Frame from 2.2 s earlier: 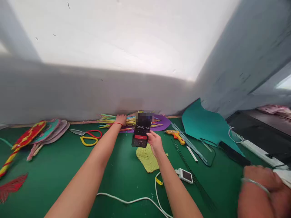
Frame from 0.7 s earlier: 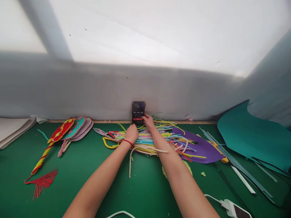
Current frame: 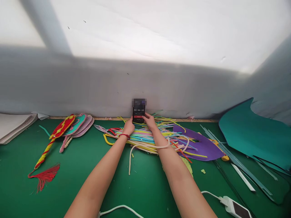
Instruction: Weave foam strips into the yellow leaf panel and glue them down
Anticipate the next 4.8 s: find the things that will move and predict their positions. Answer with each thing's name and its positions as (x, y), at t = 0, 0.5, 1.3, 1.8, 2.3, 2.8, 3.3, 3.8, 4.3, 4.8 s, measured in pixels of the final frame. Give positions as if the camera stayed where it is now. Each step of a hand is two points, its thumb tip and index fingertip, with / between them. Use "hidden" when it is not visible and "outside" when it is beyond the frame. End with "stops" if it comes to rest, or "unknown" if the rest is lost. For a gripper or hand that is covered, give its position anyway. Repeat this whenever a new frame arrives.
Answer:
pale pink strip: hidden hidden hidden hidden hidden (138, 145) (141, 162) (142, 151) (144, 154) (134, 153)
white charging cable: (127, 208) (127, 208) (127, 208) (127, 208) (127, 208) (127, 208) (127, 208) (127, 208) outside outside
left hand: (132, 125)/(133, 115) (131, 123)/(131, 120) (140, 146)/(147, 136) (133, 143)/(135, 140) (132, 142)/(133, 144) (127, 149)/(129, 149) (130, 161)/(131, 163) (129, 155)/(130, 155) outside outside
right hand: (142, 116)/(141, 112) (145, 115)/(145, 110) (159, 151)/(155, 141) (161, 141)/(156, 133) (152, 154)/(151, 140) (150, 146)/(143, 140) (152, 164)/(149, 158) (153, 152)/(151, 150) (164, 176)/(158, 170) (155, 170)/(149, 167)

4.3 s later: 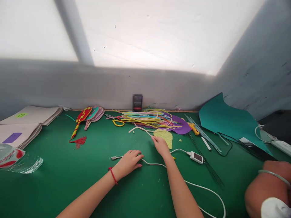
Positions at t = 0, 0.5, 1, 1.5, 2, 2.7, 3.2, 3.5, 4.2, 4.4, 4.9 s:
pale pink strip: (141, 128) (134, 125) (140, 128) (131, 127) (132, 131) (139, 140) (141, 140) (143, 142) (144, 143) (143, 143) (139, 145)
white charging cable: (156, 164) (157, 161) (149, 141) (149, 139) (186, 131) (207, 120) stops
left hand: (141, 165)/(144, 159) (150, 157)/(151, 159) (148, 141)/(149, 137) (129, 125)/(131, 127) (129, 128)/(130, 129) (127, 133)/(127, 134) (133, 139)/(132, 139) (132, 139)/(133, 140) (130, 140)/(130, 149) (132, 140)/(134, 146) (136, 147)/(137, 153)
right hand: (153, 138)/(150, 137) (147, 133)/(144, 134) (150, 136)/(149, 139) (151, 140)/(149, 141) (188, 129)/(190, 127) (148, 139)/(147, 144) (141, 139)/(139, 140) (143, 139)/(141, 144) (146, 138)/(144, 143) (145, 139)/(142, 143) (137, 145)/(136, 146)

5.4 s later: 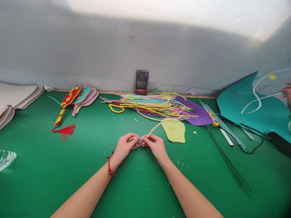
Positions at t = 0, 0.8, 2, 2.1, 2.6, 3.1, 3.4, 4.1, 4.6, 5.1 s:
pale pink strip: (146, 136) (157, 134) (153, 132) (154, 132) (153, 133) (158, 130) (158, 129) (158, 128) (161, 127) (175, 126)
red and yellow scissors: (114, 105) (114, 105) (114, 105) (114, 105) (114, 105) (114, 105) (114, 104) (107, 103) (105, 110) (103, 113)
left hand: (140, 138)/(140, 139) (137, 133)/(135, 137) (134, 133)/(131, 139) (135, 134)/(132, 140) (133, 135)/(131, 141) (132, 125)/(136, 126) (126, 113)/(125, 109) (105, 112)/(106, 111) (106, 118)/(107, 118) (164, 123)/(160, 122)
right hand: (142, 138)/(142, 138) (159, 128)/(155, 126) (151, 131)/(148, 136) (152, 131)/(149, 136) (151, 131)/(148, 136) (156, 129)/(153, 132) (156, 129)/(151, 132) (155, 128)/(152, 132) (159, 128)/(155, 131) (171, 125)/(167, 128)

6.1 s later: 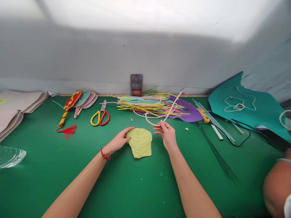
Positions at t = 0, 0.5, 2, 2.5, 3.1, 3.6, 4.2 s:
pale pink strip: (164, 122) (154, 124) (154, 121) (136, 123) (153, 117) (152, 116) (146, 118)
left hand: (130, 138)/(136, 128) (140, 154)/(137, 135) (136, 128)/(136, 130) (137, 129)/(135, 130) (136, 130)/(137, 130) (132, 128)/(135, 124) (135, 131)/(134, 133)
right hand: (161, 121)/(158, 125) (150, 126)/(150, 131) (152, 122)/(150, 127) (141, 132)/(140, 128) (146, 125)/(145, 129) (147, 123)/(146, 128) (143, 127)/(142, 133)

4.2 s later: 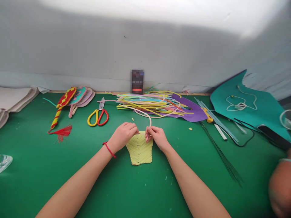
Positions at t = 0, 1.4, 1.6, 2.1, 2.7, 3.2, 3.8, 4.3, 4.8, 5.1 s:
pale pink strip: (150, 118) (153, 114) (152, 113) (151, 110) (136, 118) (131, 122) (131, 121) (136, 114) (135, 111) (149, 108)
left hand: (137, 132)/(136, 134) (142, 130)/(142, 137) (142, 131)/(141, 138) (144, 134)/(143, 140) (142, 138)/(142, 139) (141, 136)/(140, 137) (139, 136)/(140, 138) (138, 129)/(140, 132) (144, 131)/(143, 137) (144, 132)/(144, 138)
right hand: (147, 128)/(146, 134) (151, 126)/(149, 130) (150, 127)/(148, 131) (149, 127)/(146, 130) (145, 131)/(144, 135) (142, 133)/(143, 136) (143, 132)/(143, 135) (146, 128)/(146, 131) (145, 130)/(144, 129) (150, 126)/(148, 131)

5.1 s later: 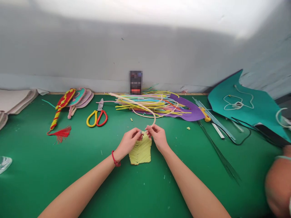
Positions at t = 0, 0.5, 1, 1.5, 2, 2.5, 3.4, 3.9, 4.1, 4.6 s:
pale pink strip: (147, 108) (145, 108) (146, 110) (147, 109) (139, 113) (134, 111) (129, 120) (143, 109) (146, 103) (170, 99)
red and yellow scissors: (98, 114) (98, 114) (98, 114) (98, 114) (98, 114) (98, 114) (98, 114) (98, 113) (100, 119) (134, 140)
left hand: (142, 132)/(142, 137) (142, 132)/(142, 138) (144, 136)/(143, 143) (143, 133)/(143, 139) (143, 139)/(143, 141) (143, 136)/(142, 139) (141, 134)/(139, 141) (101, 120)/(98, 115) (106, 127)/(100, 121) (128, 148)/(128, 144)
right hand: (148, 126)/(147, 131) (146, 127)/(146, 131) (148, 126)/(146, 132) (144, 131)/(144, 133) (144, 136)/(144, 138) (144, 133)/(144, 136) (142, 133)/(144, 134) (148, 126)/(149, 128) (151, 124)/(152, 127) (166, 120)/(165, 122)

